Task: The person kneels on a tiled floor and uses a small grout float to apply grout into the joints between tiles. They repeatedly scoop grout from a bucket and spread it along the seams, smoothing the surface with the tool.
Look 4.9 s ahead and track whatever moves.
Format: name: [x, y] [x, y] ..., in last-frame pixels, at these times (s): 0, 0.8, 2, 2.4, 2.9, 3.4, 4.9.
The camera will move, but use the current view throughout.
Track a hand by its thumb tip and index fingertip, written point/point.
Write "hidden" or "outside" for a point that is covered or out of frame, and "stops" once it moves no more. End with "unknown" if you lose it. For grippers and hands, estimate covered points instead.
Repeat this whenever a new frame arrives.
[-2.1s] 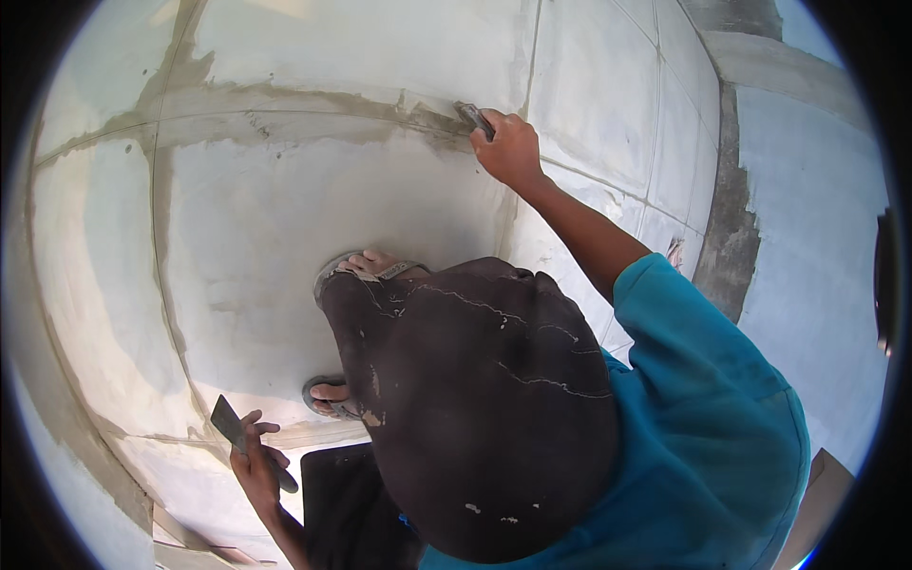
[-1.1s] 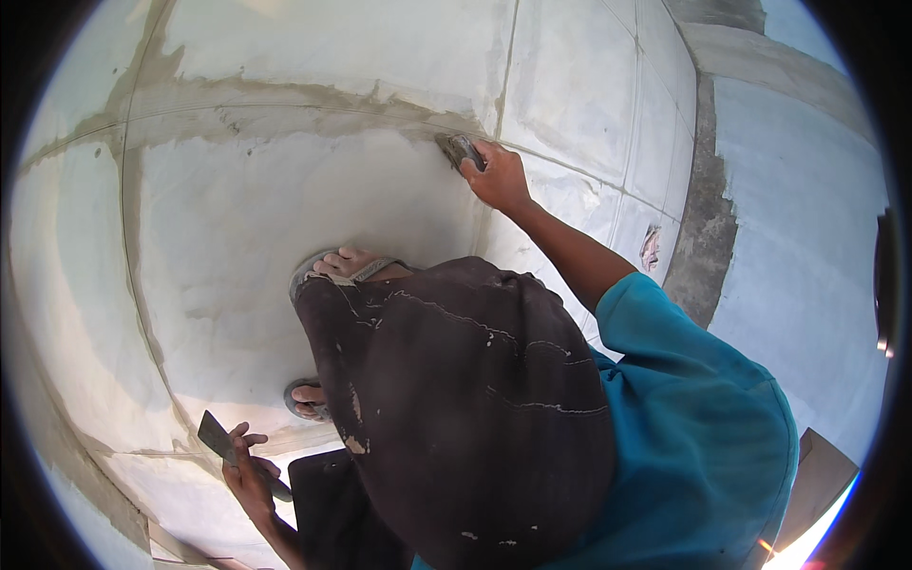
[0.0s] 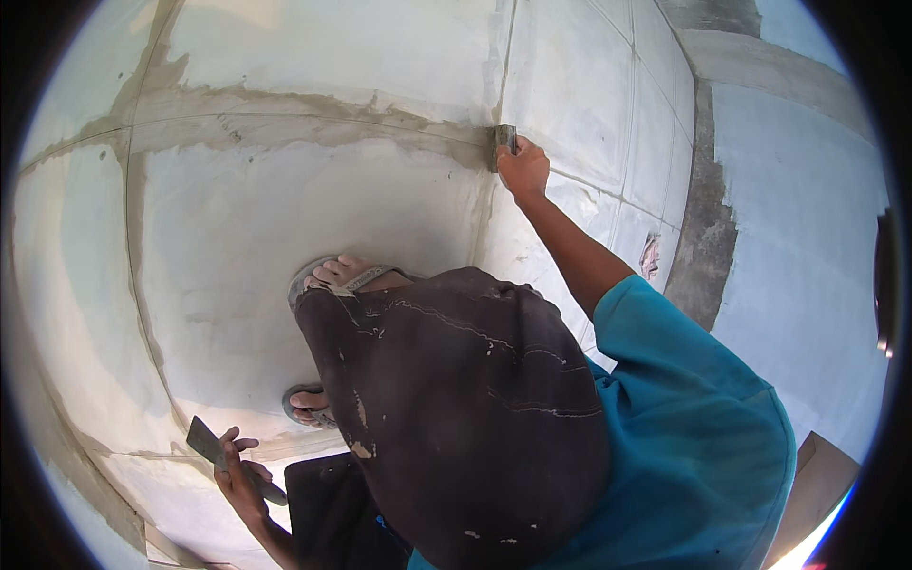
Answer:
small dark rubber grout float: [504, 144] [371, 126] [416, 163] [359, 128] [333, 101] [107, 189] [100, 469]
metal putty knife: [229, 459] [234, 456] [236, 452] [230, 448] [243, 462] [194, 445] [146, 451]
left hand: [225, 440]/[233, 430] [231, 439]/[242, 430] [233, 433]/[244, 423] [228, 432]/[238, 421] [237, 447]/[247, 434] [183, 443]/[192, 427] [142, 468]/[136, 429]
right hand: [494, 144]/[498, 144] [382, 151]/[373, 128] [430, 164]/[423, 143] [383, 134]/[392, 134] [332, 114]/[346, 120] [108, 192]/[107, 174] [97, 452]/[94, 477]

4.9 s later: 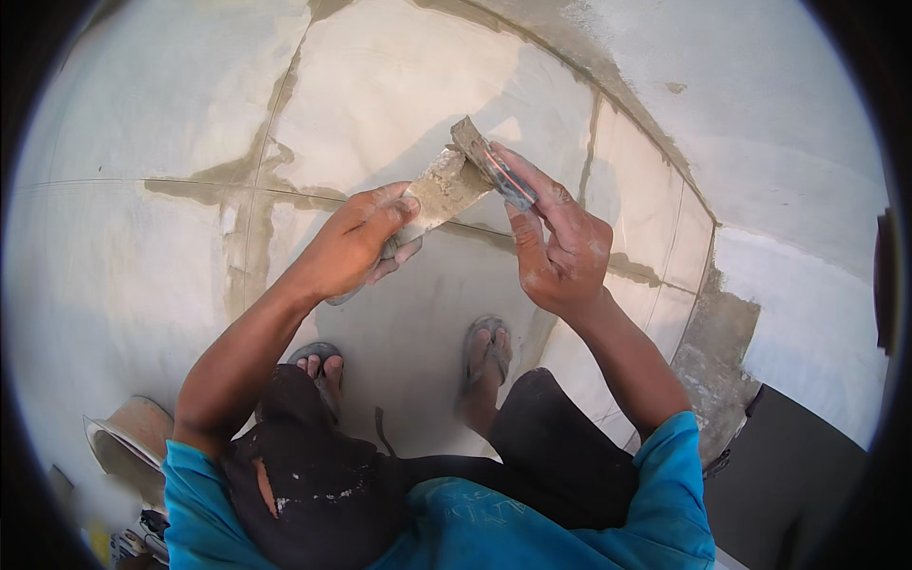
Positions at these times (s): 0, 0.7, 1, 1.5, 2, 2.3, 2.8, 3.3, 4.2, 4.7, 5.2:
small dark rubber grout float: [490, 161] [485, 168] [451, 183] [434, 196] [237, 432] [157, 508] [111, 474] [156, 434] [174, 434] [159, 451] [318, 209]
metal putty knife: [416, 214] [410, 220] [398, 251] [385, 329] [197, 424] [196, 498] [193, 501] [144, 500] [130, 492] [144, 501] [141, 456]
grout-coated orange bucket with wire handle: [135, 449] [135, 449] [135, 449] [135, 449] [135, 449] [135, 449] [143, 454] [165, 446] [170, 443] [153, 432] [109, 377]
left hand: [415, 200]/[436, 210] [408, 212]/[420, 220] [400, 248]/[401, 247] [364, 326]/[392, 319] [212, 431]/[189, 399] [194, 497]/[185, 489] [173, 496]/[176, 491] [143, 488]/[138, 477] [132, 476]/[125, 465] [138, 482]/[131, 473] [119, 452]/[115, 433]
right hand: [518, 203]/[508, 155] [510, 187]/[498, 149] [478, 192]/[458, 158] [475, 220]/[445, 170] [284, 404]/[243, 442] [163, 492]/[154, 513] [112, 474]/[98, 463] [164, 438]/[150, 423] [162, 435]/[159, 432] [156, 438]/[149, 432] [314, 213]/[317, 181]

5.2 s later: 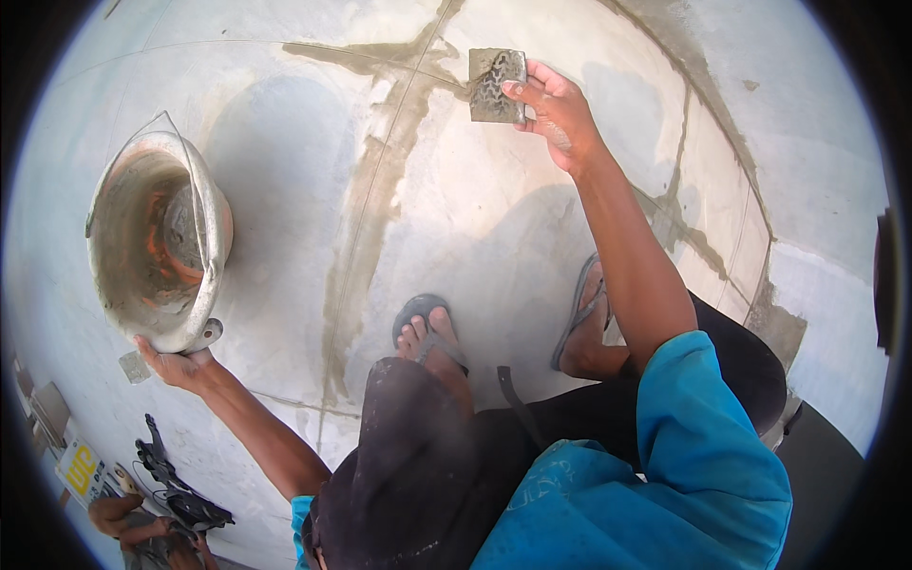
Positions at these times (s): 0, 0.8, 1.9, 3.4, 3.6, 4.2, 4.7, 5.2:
small dark rubber grout float: [497, 85] [415, 53] [477, 98] [578, 153] [567, 128] [574, 150] [562, 133] [399, 99]
metal putty knife: [164, 353] [229, 360] [302, 321] [326, 297] stops
left hand: [136, 338]/[138, 320] [200, 356]/[206, 339] [290, 308]/[312, 302] [317, 281]/[338, 282] [322, 277]/[344, 279] stops
right hand: [502, 81]/[496, 67] [441, 56]/[423, 52] [497, 102]/[478, 94] [569, 166]/[576, 155] [560, 138]/[568, 136] [575, 168]/[578, 146] [554, 146]/[562, 148] [449, 76]/[432, 82]

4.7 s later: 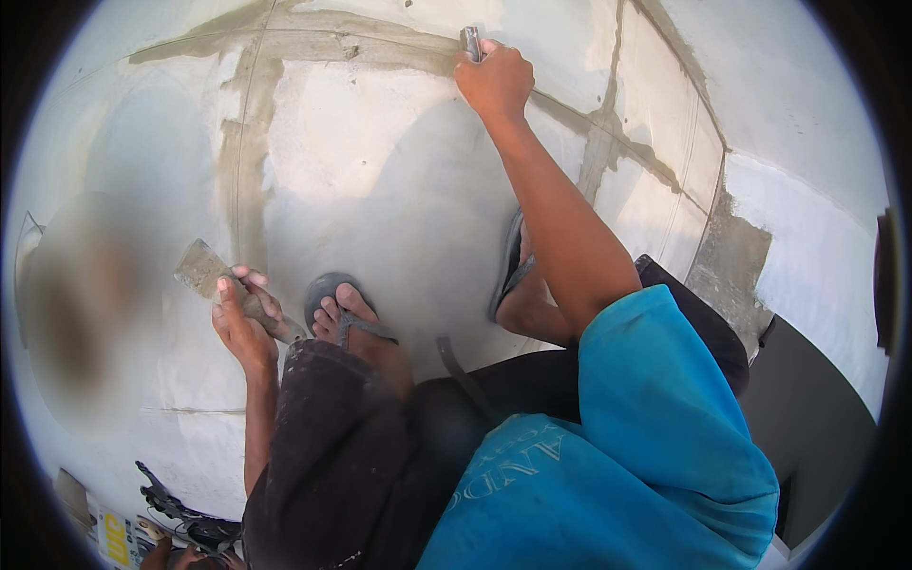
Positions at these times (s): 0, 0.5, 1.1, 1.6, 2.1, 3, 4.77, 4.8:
small dark rubber grout float: [472, 44] [260, 49] [390, 2] [518, 66] [486, 63] [524, 89] [278, 102] [276, 107]
metal putty knife: [232, 289] [227, 292] [231, 290] [240, 281] [237, 281] [244, 276] [267, 240] [264, 240]
left hand: [220, 277]/[245, 267] [214, 283]/[239, 268] [218, 282]/[241, 268] [223, 269]/[248, 261] [220, 266]/[246, 259] [227, 259]/[250, 253] [258, 254]/[285, 234] [256, 253]/[284, 235]
right hand: [462, 60]/[473, 61] [316, 6]/[298, 18] outside [524, 91]/[521, 70] [476, 76]/[485, 73] [529, 108]/[531, 85] [319, 125]/[304, 74] [318, 132]/[300, 81]

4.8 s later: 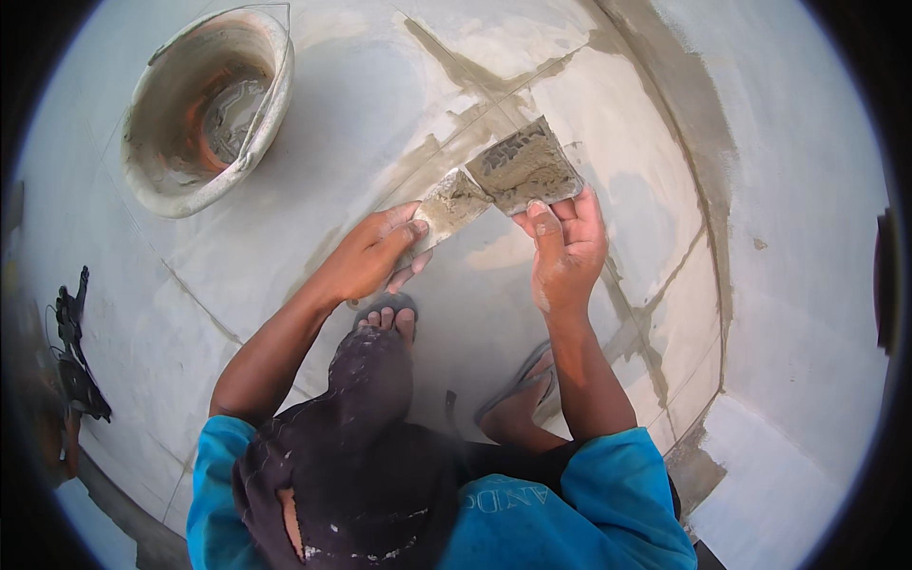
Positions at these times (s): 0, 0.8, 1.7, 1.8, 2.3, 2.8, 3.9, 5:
small dark rubber grout float: [524, 167] [529, 169] [505, 203] [552, 181] [499, 174] [526, 178] [549, 185] [543, 194]
metal putty knife: [429, 222] [418, 214] [392, 201] [414, 231] [442, 251] [434, 233] [409, 183] [134, 211]
left hand: [423, 225]/[437, 232] [412, 210]/[429, 219] [390, 183]/[404, 203] [410, 211]/[421, 231] [439, 240]/[449, 255] [427, 219]/[439, 238] [403, 203]/[414, 194] [133, 169]/[136, 181]
right hand: [537, 202]/[544, 167] [532, 208]/[537, 171] [531, 215]/[530, 186] [568, 193]/[574, 146] [521, 179]/[489, 143] [543, 197]/[542, 154] [565, 199]/[560, 161] [573, 213]/[555, 176]

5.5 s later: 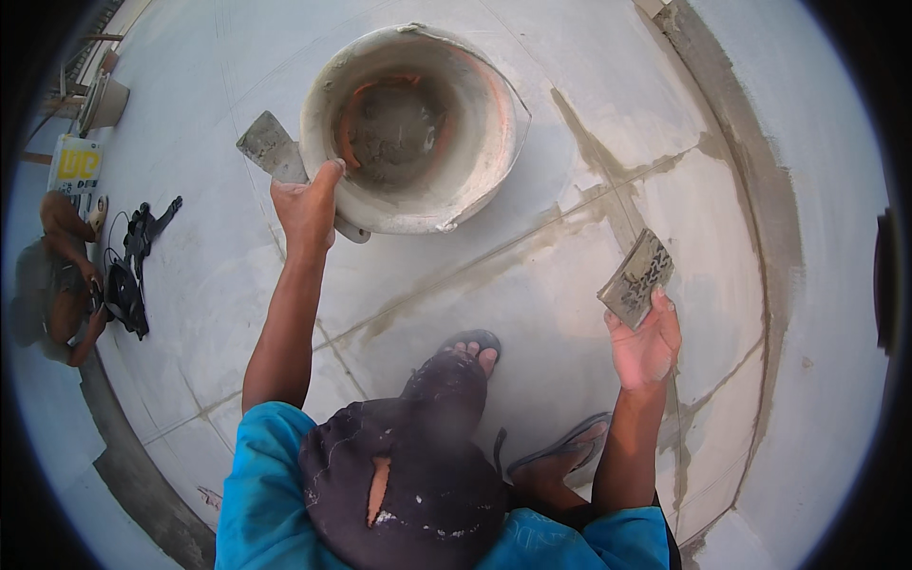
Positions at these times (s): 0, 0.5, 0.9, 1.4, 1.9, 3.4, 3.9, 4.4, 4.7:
small dark rubber grout float: [636, 279] [447, 154] [422, 125] [393, 141] [525, 134] [699, 289] [697, 299] [699, 301] [692, 311]
metal putty knife: [296, 172] [353, 215] [328, 211] [313, 198] [323, 192] [539, 502] [606, 426] [625, 429] [592, 444]
grout-coated orange bucket with wire handle: [410, 131] [464, 176] [445, 174] [435, 171] [406, 128] stops
left hand: [339, 162]/[328, 149] [403, 206]/[381, 187] [379, 209]/[364, 187] [359, 191]/[350, 170] [333, 166]/[334, 159] [556, 527]/[545, 499] [565, 453]/[577, 413] [566, 464]/[581, 425] [541, 473]/[554, 431]
right hand: [659, 292]/[650, 264] [443, 146]/[437, 146] [411, 125]/[414, 125] [407, 134]/[401, 129] [559, 138]/[528, 100] [717, 309]/[703, 265] [712, 317]/[699, 280] [711, 319]/[700, 287] [705, 330]/[696, 298]

